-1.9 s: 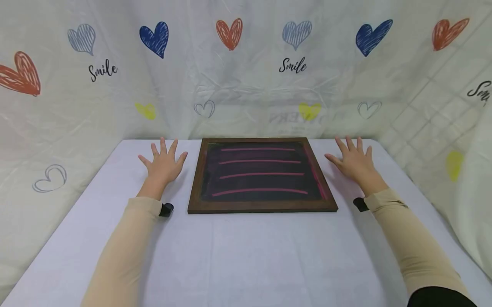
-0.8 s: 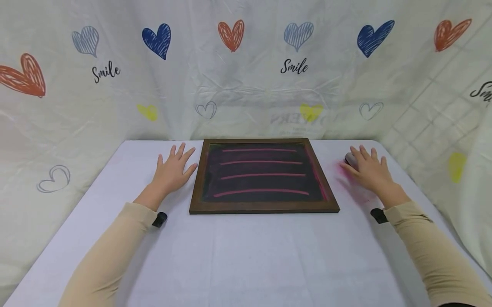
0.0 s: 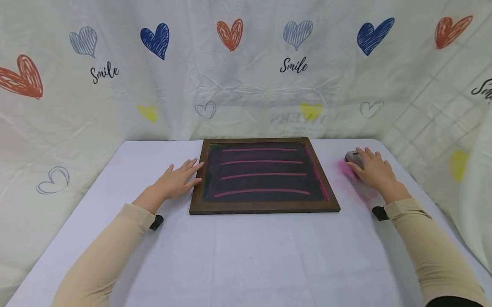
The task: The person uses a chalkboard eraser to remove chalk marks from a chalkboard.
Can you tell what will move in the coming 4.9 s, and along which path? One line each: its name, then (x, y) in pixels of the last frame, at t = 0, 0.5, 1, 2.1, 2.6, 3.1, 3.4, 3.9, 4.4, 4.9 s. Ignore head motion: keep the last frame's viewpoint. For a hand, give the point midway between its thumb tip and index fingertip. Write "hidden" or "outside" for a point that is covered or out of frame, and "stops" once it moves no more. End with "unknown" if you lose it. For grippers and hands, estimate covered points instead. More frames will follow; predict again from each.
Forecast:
gray chalkboard eraser: (354, 159) (353, 158) (353, 158) (340, 160) (323, 169) (317, 183) (316, 188) (309, 188) (297, 187) (284, 187)
right hand: (359, 155) (359, 156) (362, 159) (348, 160) (329, 171) (325, 187) (324, 192) (316, 192) (304, 192) (291, 193)

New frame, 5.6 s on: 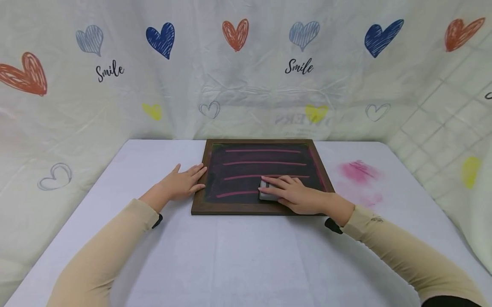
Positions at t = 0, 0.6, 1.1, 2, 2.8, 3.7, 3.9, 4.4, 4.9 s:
gray chalkboard eraser: (269, 190) (250, 190) (231, 191) (216, 193) (256, 190) (303, 186) (302, 186) (283, 187) (247, 187)
right hand: (276, 196) (256, 196) (236, 197) (221, 198) (261, 196) (309, 191) (309, 191) (289, 192) (253, 192)

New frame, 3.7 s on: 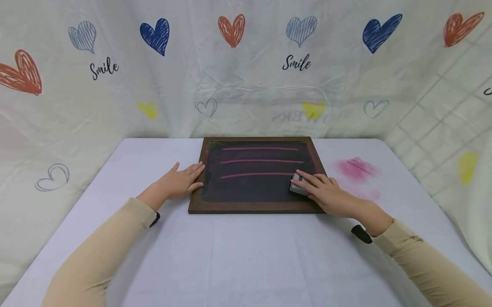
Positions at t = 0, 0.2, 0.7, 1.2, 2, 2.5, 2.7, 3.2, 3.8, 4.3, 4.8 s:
gray chalkboard eraser: (301, 184) (299, 184) (281, 185) (244, 185) (223, 188) (255, 184) (268, 184) (292, 182) (306, 174) (316, 171) (310, 171)
right hand: (307, 189) (306, 189) (287, 190) (251, 190) (230, 194) (262, 190) (275, 189) (299, 187) (312, 179) (324, 175) (317, 175)

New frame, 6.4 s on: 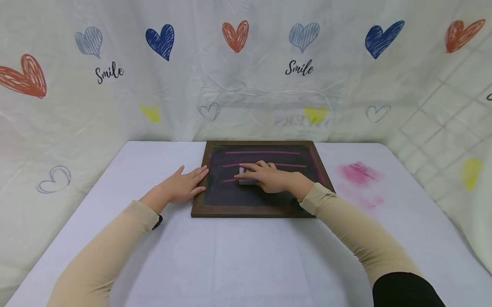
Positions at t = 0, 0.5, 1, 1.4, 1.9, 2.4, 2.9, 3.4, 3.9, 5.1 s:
gray chalkboard eraser: (248, 176) (221, 177) (227, 177) (251, 175) (291, 174) (299, 174) (275, 174) (235, 175) (224, 176) (286, 171)
right hand: (252, 180) (228, 181) (233, 181) (258, 179) (298, 179) (305, 178) (281, 176) (240, 179) (230, 181) (291, 174)

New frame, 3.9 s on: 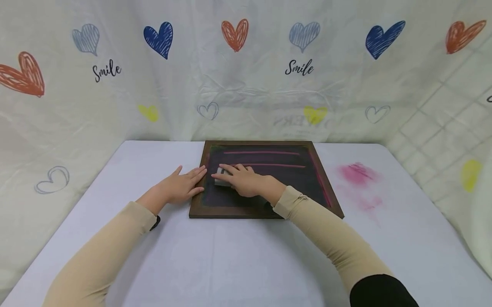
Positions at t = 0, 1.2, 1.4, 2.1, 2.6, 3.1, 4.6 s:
gray chalkboard eraser: (223, 177) (285, 171) (272, 171) (226, 176) (236, 175) (279, 172) (312, 160)
right hand: (228, 181) (290, 174) (276, 173) (232, 180) (243, 179) (284, 175) (318, 161)

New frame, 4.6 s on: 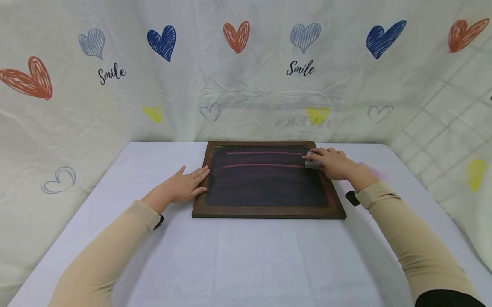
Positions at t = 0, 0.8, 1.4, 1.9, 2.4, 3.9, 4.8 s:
gray chalkboard eraser: (314, 160) (304, 161) (284, 161) (268, 161) (238, 161) (285, 157) (220, 163)
right hand: (319, 161) (311, 164) (289, 162) (274, 162) (244, 164) (290, 158) (224, 166)

